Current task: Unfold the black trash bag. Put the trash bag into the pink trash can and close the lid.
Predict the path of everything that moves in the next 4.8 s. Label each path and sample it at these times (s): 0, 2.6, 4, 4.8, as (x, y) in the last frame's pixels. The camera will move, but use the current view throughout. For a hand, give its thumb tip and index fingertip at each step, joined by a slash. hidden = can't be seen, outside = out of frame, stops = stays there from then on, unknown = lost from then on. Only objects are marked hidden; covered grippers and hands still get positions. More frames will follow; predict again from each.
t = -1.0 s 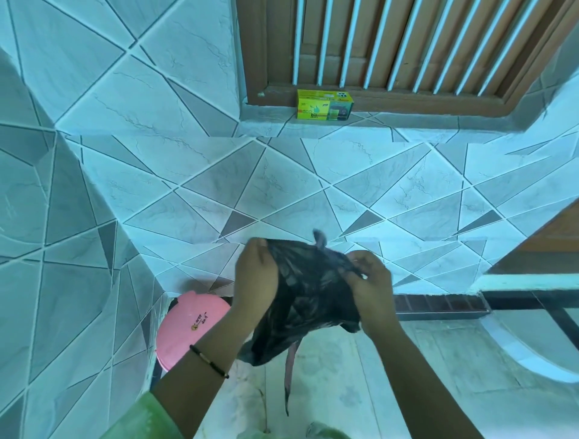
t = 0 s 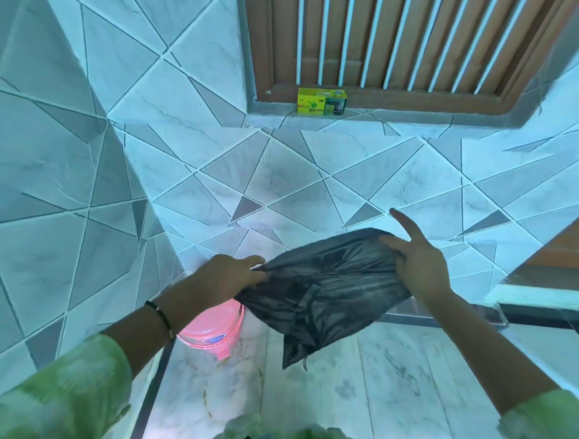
black trash bag: (324, 291) (260, 289) (167, 253) (182, 286)
left hand: (243, 280)/(268, 275) (155, 307)/(172, 300) (98, 281)/(97, 247) (140, 304)/(141, 282)
right hand: (399, 253)/(375, 241) (327, 239)/(332, 224) (221, 236)/(224, 223) (218, 271)/(213, 265)

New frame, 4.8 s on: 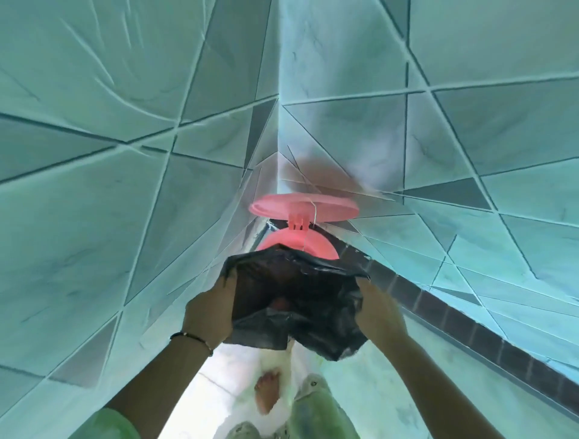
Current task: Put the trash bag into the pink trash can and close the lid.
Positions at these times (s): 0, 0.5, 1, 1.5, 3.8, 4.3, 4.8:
black trash bag: (295, 300) (293, 280) (292, 310) (297, 283) (296, 273) (301, 275) hidden
pink trash can lid: (304, 207) (304, 207) (304, 207) (304, 207) (304, 207) (304, 207) (290, 258)
left hand: (229, 305)/(235, 261) (237, 299)/(229, 263) (219, 330)/(224, 300) (242, 266)/(238, 253) (242, 293)/(270, 288) unknown
right hand: (360, 302)/(349, 278) (353, 289)/(348, 263) (357, 319)/(350, 305) (348, 268)/(346, 259) (334, 307)/(332, 301) unknown

